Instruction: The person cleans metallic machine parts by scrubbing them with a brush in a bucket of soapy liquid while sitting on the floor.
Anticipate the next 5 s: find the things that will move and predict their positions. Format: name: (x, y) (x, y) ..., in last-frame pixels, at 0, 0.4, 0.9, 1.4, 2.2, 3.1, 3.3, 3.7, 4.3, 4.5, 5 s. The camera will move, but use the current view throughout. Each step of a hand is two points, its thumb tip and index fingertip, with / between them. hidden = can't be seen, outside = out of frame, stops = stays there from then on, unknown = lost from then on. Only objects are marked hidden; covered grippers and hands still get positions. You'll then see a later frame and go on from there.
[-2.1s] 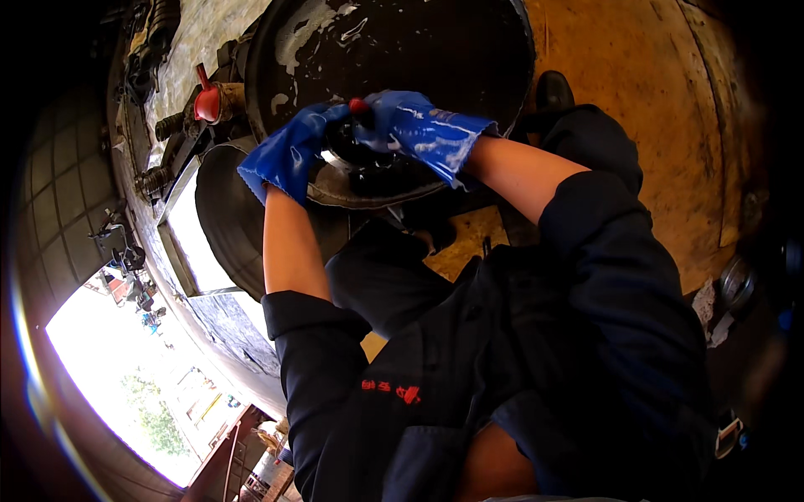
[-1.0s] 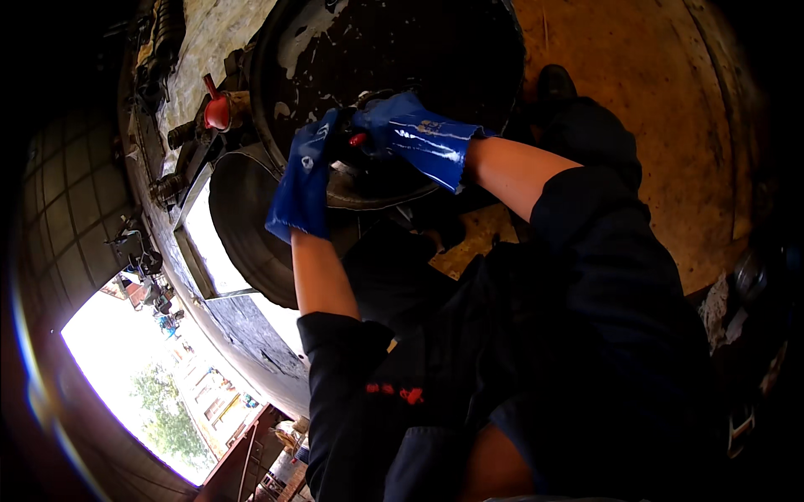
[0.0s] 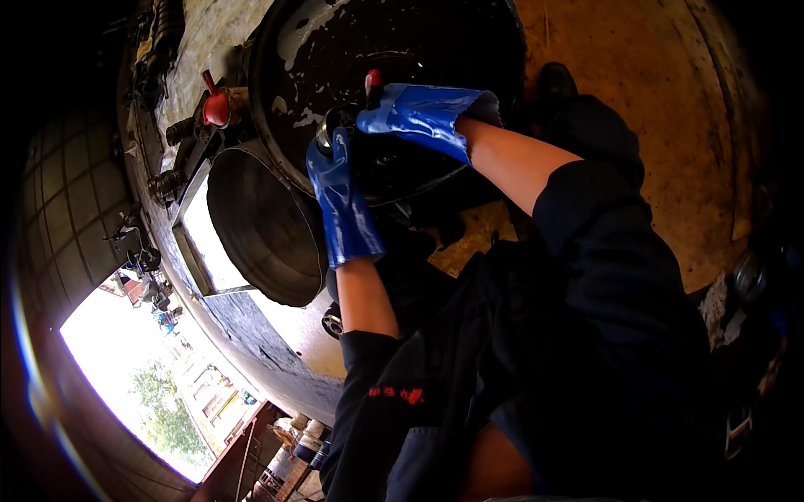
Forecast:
brush with red-tipped black handle: (373, 99) (386, 87) (381, 91) (363, 122) (364, 135) (380, 96) (403, 64) (360, 67) (387, 72) (381, 58) (379, 51)
round metal machine part: (340, 133) (352, 136) (344, 127) (351, 143) (353, 143) (355, 138) (355, 116) (347, 124) (355, 118) (352, 119) (360, 122)
left hand: (342, 125)/(335, 127) (339, 123)/(339, 127) (349, 124)/(333, 121) (340, 113)/(349, 118) (349, 123)/(352, 123) (355, 110)/(355, 119) (369, 128)/(356, 121) (371, 136)/(359, 130) (365, 138)/(344, 124) (360, 142)/(343, 127) (371, 147)/(353, 125)
right hand: (366, 123)/(381, 124) (371, 111)/(382, 122) (376, 123)/(390, 121) (364, 126)/(376, 115) (370, 135)/(372, 117) (380, 118)/(378, 110) (395, 73)/(408, 72) (349, 93)/(365, 97) (376, 75)/(398, 73) (352, 84)/(373, 87) (351, 77)/(369, 80)

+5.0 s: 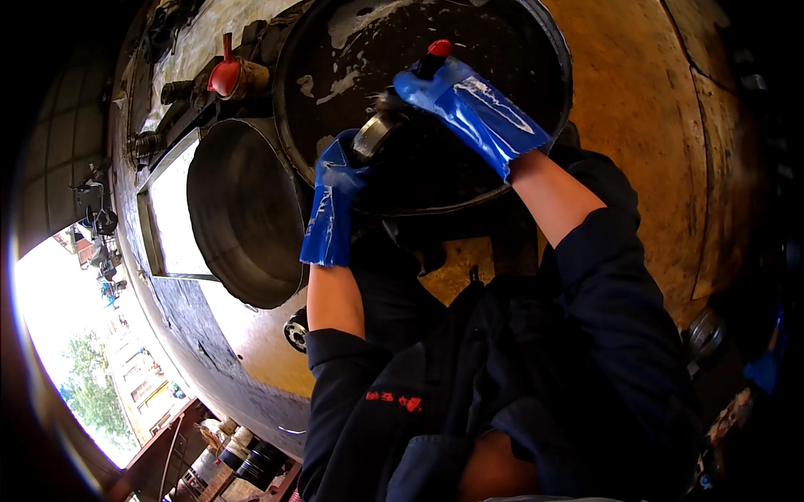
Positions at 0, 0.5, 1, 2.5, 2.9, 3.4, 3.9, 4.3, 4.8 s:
brush with red-tipped black handle: (425, 70) (442, 76) (431, 68) (431, 84) (391, 123) (392, 96) (430, 62) (395, 108) (385, 99)
round metal machine part: (373, 136) (377, 131) (373, 126) (373, 134) (369, 161) (364, 142) (385, 125) (367, 143) (363, 143)
left hand: (378, 163)/(365, 137) (381, 150)/(364, 120) (382, 140)/(366, 116) (380, 151)/(364, 123) (380, 154)/(370, 128) (373, 145)/(359, 118) (391, 137)/(368, 110) (364, 146)/(347, 120) (376, 153)/(354, 113)
right hand: (391, 87)/(404, 96) (428, 86)/(430, 107) (413, 79)/(421, 88) (418, 90)/(435, 94) (368, 139)/(376, 138) (376, 111)/(390, 117) (414, 71)/(425, 70) (364, 129)/(373, 125) (377, 110)/(388, 111)

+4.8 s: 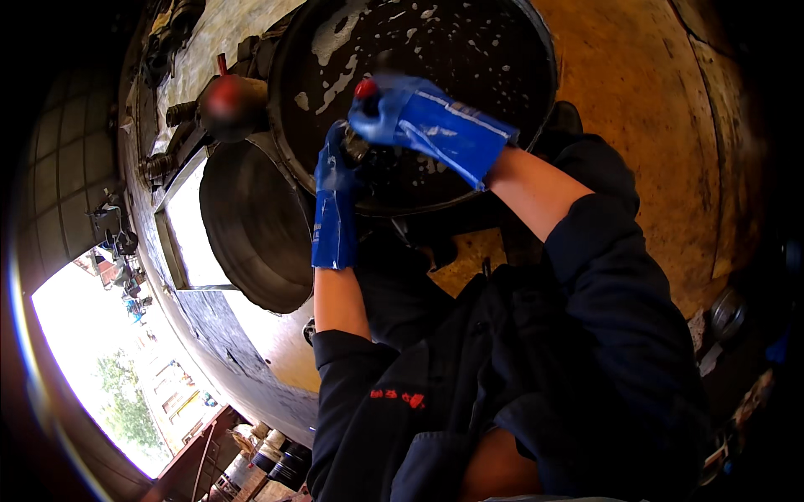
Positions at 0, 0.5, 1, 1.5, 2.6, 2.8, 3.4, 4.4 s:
brush with red-tipped black handle: (369, 104) (408, 70) (379, 86) (374, 85) (391, 75) (342, 120) (405, 70) (387, 88)
round metal machine part: (359, 147) (370, 131) (354, 144) (359, 138) (362, 136) (366, 133) (379, 125) (356, 145)
left hand: (373, 155)/(347, 119) (380, 149)/(350, 120) (370, 159)/(346, 130) (369, 163)/(336, 127) (370, 159)/(341, 126) (351, 146)/(344, 131) (385, 138)/(363, 112) (374, 159)/(350, 127)
right hand: (363, 116)/(375, 115) (398, 81)/(413, 77) (376, 107)/(390, 105) (372, 104)/(383, 101) (375, 97)/(389, 97) (329, 132)/(337, 128) (401, 90)/(414, 82) (385, 88)/(396, 87)

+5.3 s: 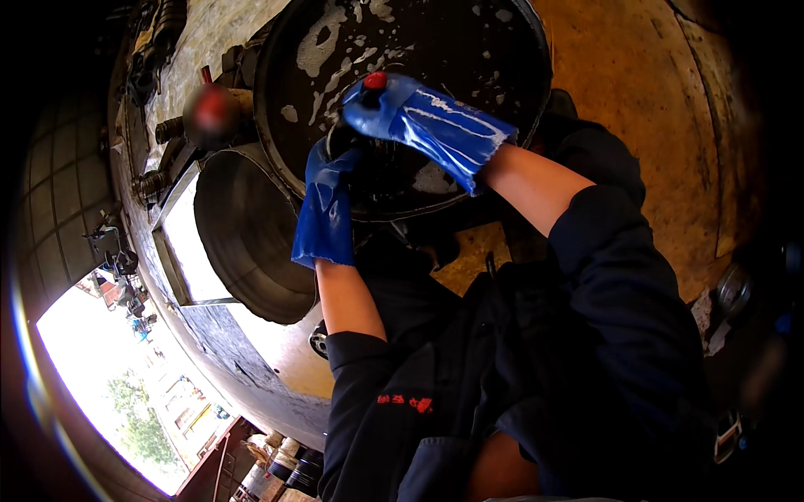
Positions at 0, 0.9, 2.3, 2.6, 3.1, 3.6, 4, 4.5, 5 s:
brush with red-tipped black handle: (371, 98) (384, 126) (395, 100) (405, 113) (413, 58) (407, 73) (409, 82) (411, 86) (405, 72)
round metal machine part: (350, 142) (354, 143) (357, 142) (365, 140) (368, 130) (389, 136) (395, 135) (361, 130) (350, 142)
left hand: (355, 144)/(353, 131) (315, 134)/(340, 135) (334, 128)/(346, 135) (346, 133)/(353, 132) (368, 142)/(362, 129) (382, 151)/(385, 149) (372, 152)/(388, 132) (368, 159)/(331, 146) (361, 154)/(352, 141)
right hand: (363, 113)/(373, 121) (368, 145)/(384, 153) (374, 125)/(383, 133) (387, 135)/(404, 138) (386, 80)/(393, 88) (395, 94)/(400, 97) (398, 99)/(408, 117) (394, 113)/(406, 128) (392, 83)/(401, 80)

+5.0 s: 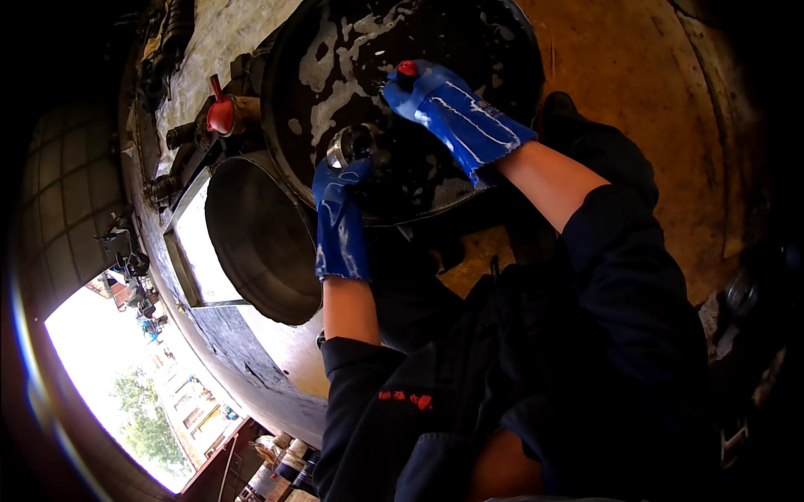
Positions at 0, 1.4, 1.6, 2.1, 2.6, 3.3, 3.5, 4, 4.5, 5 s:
brush with red-tipped black handle: (404, 80) (403, 107) (404, 118) (411, 168) (381, 106) (402, 102) (373, 107) (410, 129) (373, 151) (404, 90)
left hand: (365, 160)/(357, 147) (320, 151)/(353, 153) (339, 145)/(353, 157) (348, 130)/(357, 136) (354, 136)/(349, 139) (343, 139)/(345, 142) (345, 136)/(346, 138) (340, 136)/(346, 137) (352, 131)/(357, 141) (351, 129)/(356, 140)
right hand: (392, 91)/(401, 87) (379, 151)/(379, 140) (395, 147)/(404, 148) (374, 158)/(372, 144) (372, 136)/(385, 140) (401, 126)/(381, 123) (371, 142)/(377, 145) (412, 127)/(403, 120) (368, 156)/(374, 136) (397, 116)/(411, 123)

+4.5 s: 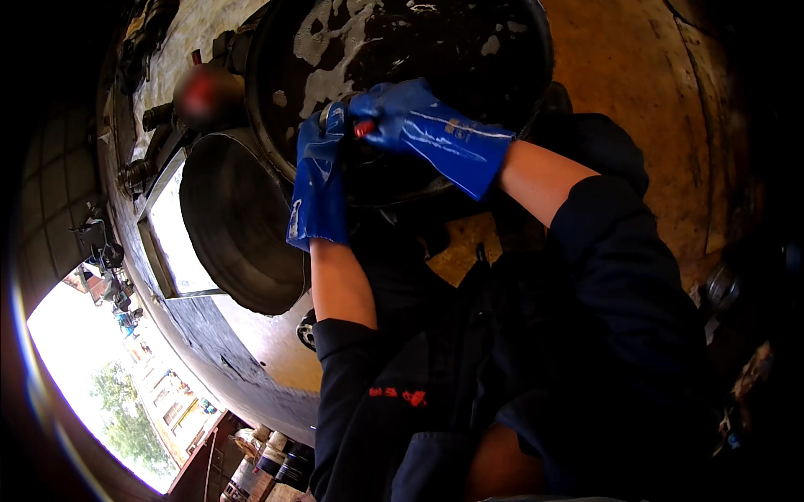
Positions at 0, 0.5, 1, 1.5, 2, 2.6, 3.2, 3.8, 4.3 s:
brush with red-tipped black handle: (364, 128) (406, 64) (383, 90) (394, 73) (371, 122) (363, 117) (387, 88) (401, 72) (377, 105)
left hand: (342, 107)/(345, 119) (341, 105)/(344, 118) (338, 107)/(338, 117) (343, 120)/(328, 122) (340, 99)/(336, 112) (351, 120)/(339, 116) (344, 123)/(336, 131) (345, 131)/(326, 132) (339, 112)/(348, 125)
right hand: (360, 133)/(366, 113) (397, 90)/(409, 99) (381, 117)/(386, 118) (383, 113)/(378, 115) (374, 129)/(370, 117) (368, 138)/(371, 118) (383, 116)/(396, 125) (379, 103)/(378, 117) (376, 124)/(378, 113)

